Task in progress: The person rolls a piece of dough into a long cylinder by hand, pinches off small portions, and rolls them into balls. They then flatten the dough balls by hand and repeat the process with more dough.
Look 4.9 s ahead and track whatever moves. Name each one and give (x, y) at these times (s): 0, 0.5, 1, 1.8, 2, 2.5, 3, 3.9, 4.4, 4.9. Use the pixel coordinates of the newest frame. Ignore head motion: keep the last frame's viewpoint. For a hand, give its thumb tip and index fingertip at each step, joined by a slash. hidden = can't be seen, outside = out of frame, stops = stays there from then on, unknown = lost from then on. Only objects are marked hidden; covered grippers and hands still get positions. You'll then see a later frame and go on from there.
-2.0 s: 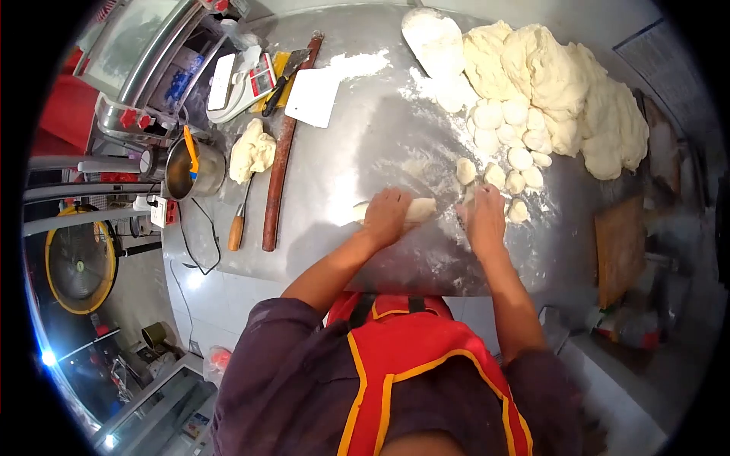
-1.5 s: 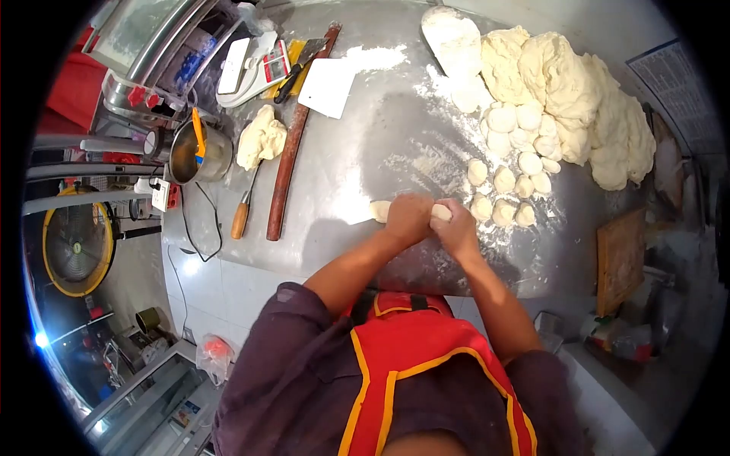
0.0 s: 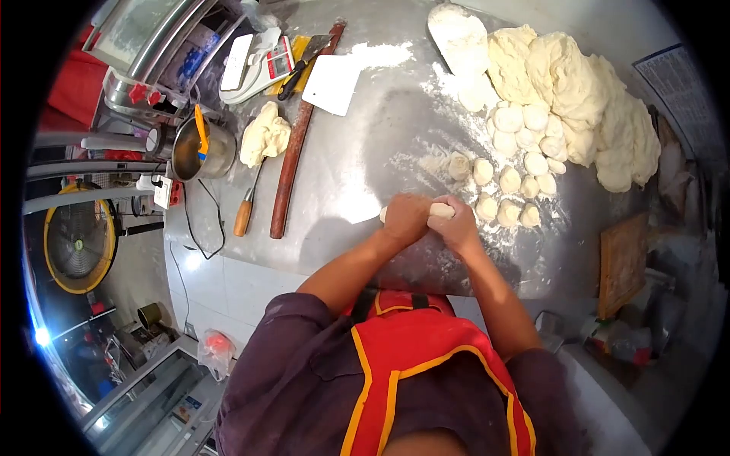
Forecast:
short dough log: (417, 211) (401, 206) (417, 206) (423, 210) (399, 194) (410, 198) (424, 198) (431, 194) stops
small dough piece: hidden (466, 226) hidden hidden hidden hidden hidden (461, 205) stops
small dough piece: hidden hidden hidden hidden (448, 215) (432, 162) stops
left hand: (427, 216)/(426, 213) (428, 210)/(415, 199) (415, 220)/(412, 199) (419, 218)/(414, 218) (407, 196)/(391, 203) (403, 184)/(419, 188) (396, 179)/(398, 187) (384, 157)/(375, 142) stops
right hand: (431, 219)/(434, 206) (457, 229)/(457, 211) (427, 213)/(439, 181) (424, 216)/(424, 211) (440, 210)/(436, 202) (428, 177)/(436, 157) (425, 195)/(428, 193) (466, 93)/(462, 84) (544, 195)/(540, 180) (484, 200)/(465, 186)

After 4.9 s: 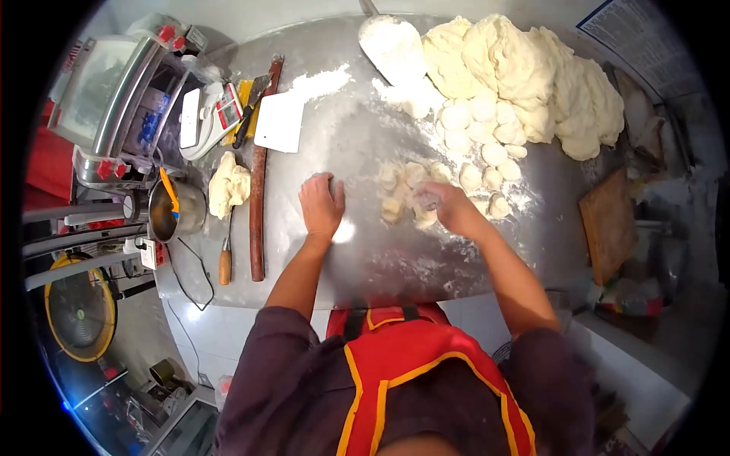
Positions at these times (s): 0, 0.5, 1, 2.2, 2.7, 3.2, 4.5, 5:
left hand: (341, 185)/(331, 176) (337, 185)/(329, 176) (413, 181)/(394, 153) (419, 180)/(414, 166) (448, 208)/(444, 193) (450, 228)/(453, 211) (417, 164)/(410, 150) (400, 207)/(390, 198)
right hand: (443, 204)/(422, 196) (419, 202)/(411, 190) (478, 191)/(485, 161) (440, 183)/(439, 162) (463, 180)/(471, 163) (489, 220)/(502, 201) (421, 221)/(419, 202) (452, 158)/(448, 141)

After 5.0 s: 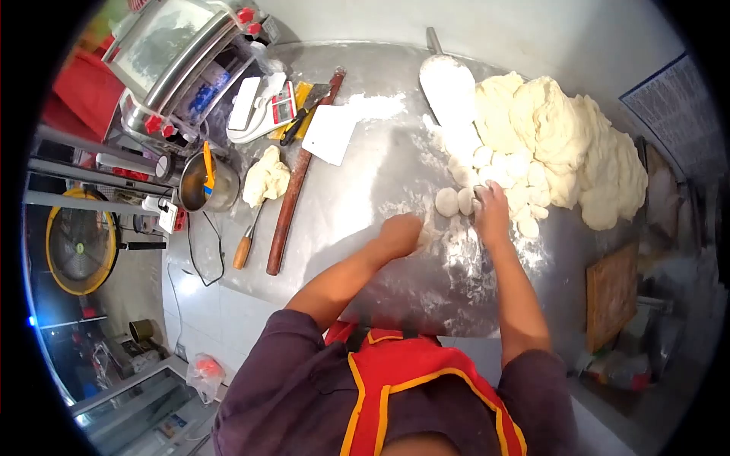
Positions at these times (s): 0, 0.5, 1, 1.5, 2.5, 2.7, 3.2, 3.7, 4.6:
large piece of dough: (266, 177) (272, 171) (271, 166) (374, 245) (368, 265) (374, 253) (370, 262) (372, 228) (363, 242)
left hand: (423, 241)/(415, 230) (281, 181)/(256, 159) (261, 176)/(265, 161) (362, 244)/(378, 234) (361, 235)/(362, 236) (369, 246)/(369, 241) (367, 250)/(366, 242) (369, 198)/(367, 195) (358, 224)/(357, 223)
right hand: (480, 207)/(480, 189) (482, 257)/(487, 238) (372, 270)/(367, 247) (410, 210)/(393, 208) (375, 251)/(375, 246) (371, 248)/(376, 239) (374, 255)/(376, 245) (379, 197)/(385, 195) (367, 230)/(372, 223)

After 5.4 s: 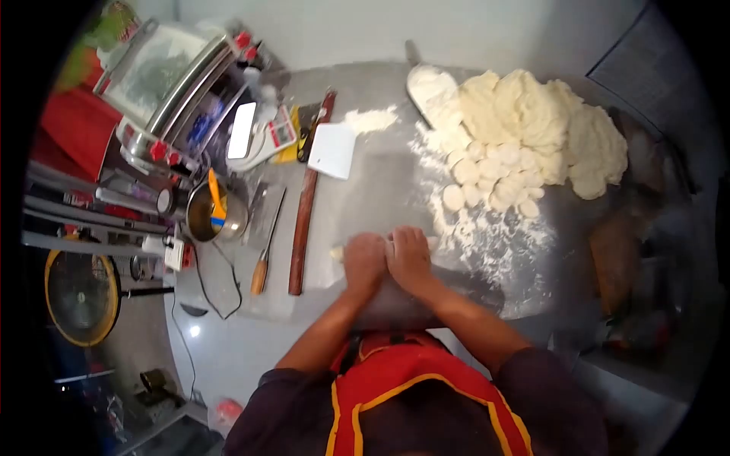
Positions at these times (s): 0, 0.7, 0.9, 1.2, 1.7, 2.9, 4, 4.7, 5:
large piece of dough: (386, 249) (382, 236) (380, 266) (381, 235) (372, 264) (361, 225) (361, 263) (363, 257) (409, 272)
left hand: (381, 249)/(378, 243) (374, 221)/(371, 222) (384, 264)/(377, 245) (380, 205)/(370, 187) (376, 274)/(372, 251) (343, 195)/(330, 176) (353, 276)/(348, 253) (355, 271)/(350, 250) (398, 282)/(402, 259)
right hand: (385, 245)/(390, 236) (387, 223)/(391, 225) (386, 272)/(388, 253) (386, 207)/(392, 189) (376, 269)/(377, 247) (351, 191)/(357, 169) (345, 277)/(352, 250) (369, 265)/(366, 244) (425, 281)/(418, 261)

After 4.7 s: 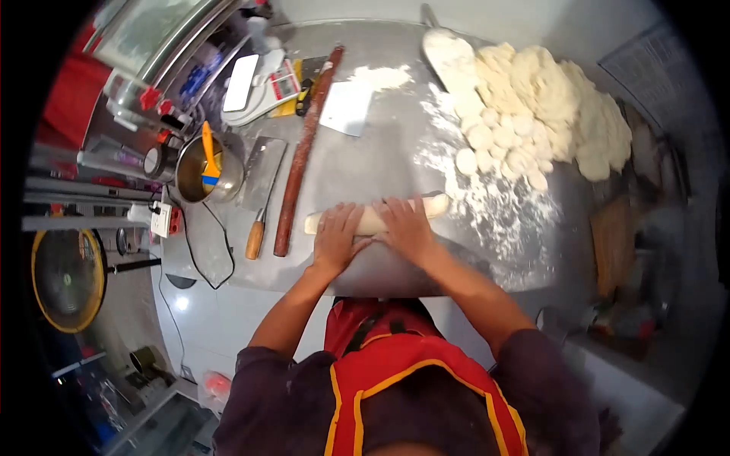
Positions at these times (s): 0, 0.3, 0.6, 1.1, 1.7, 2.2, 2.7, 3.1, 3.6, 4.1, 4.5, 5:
large piece of dough: (374, 218) (423, 235) (456, 256) (463, 234) (455, 252) (465, 251) (473, 211) (464, 241) (473, 243) (484, 225) (490, 228) (481, 244)
left hand: (364, 232)/(361, 209) (410, 245)/(417, 221) (453, 271)/(458, 245) (459, 235)/(464, 206) (450, 278)/(457, 251) (465, 265)/(468, 243) (476, 191)/(482, 166) (453, 241)/(458, 217) (473, 262)/(481, 237) (491, 217)/(496, 194) (489, 218)/(489, 191) (468, 258)/(473, 228)
right hand: (380, 226)/(377, 203) (439, 245)/(433, 224) (448, 278)/(464, 254) (463, 234)/(485, 213) (456, 241)/(459, 223) (479, 262)/(491, 241) (478, 194)/(492, 180) (460, 234)/(474, 214) (476, 257)/(491, 236) (501, 216)/(522, 198) (508, 226)/(525, 209) (501, 263)/(514, 240)

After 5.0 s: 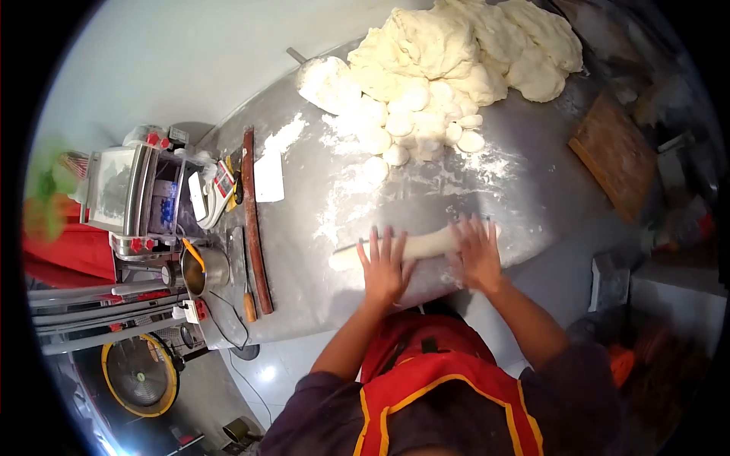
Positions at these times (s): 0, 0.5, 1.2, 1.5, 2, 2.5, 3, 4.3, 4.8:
large piece of dough: (417, 245) (411, 236) (405, 244) (403, 210) (401, 212) (405, 234) (407, 247) (406, 232) (406, 240)
left hand: (412, 263)/(400, 234) (423, 257)/(417, 228) (417, 261)/(412, 234) (398, 185)/(384, 158) (388, 199)/(367, 175) (391, 247)/(378, 217) (383, 272)/(376, 245) (405, 243)/(391, 211) (396, 265)/(390, 235)
right hand: (453, 254)/(456, 224) (412, 262)/(420, 232) (410, 260)/(415, 234) (406, 193)/(409, 167) (429, 193)/(437, 167) (446, 231)/(449, 201) (464, 262)/(459, 235) (456, 234)/(456, 206) (398, 266)/(399, 235)

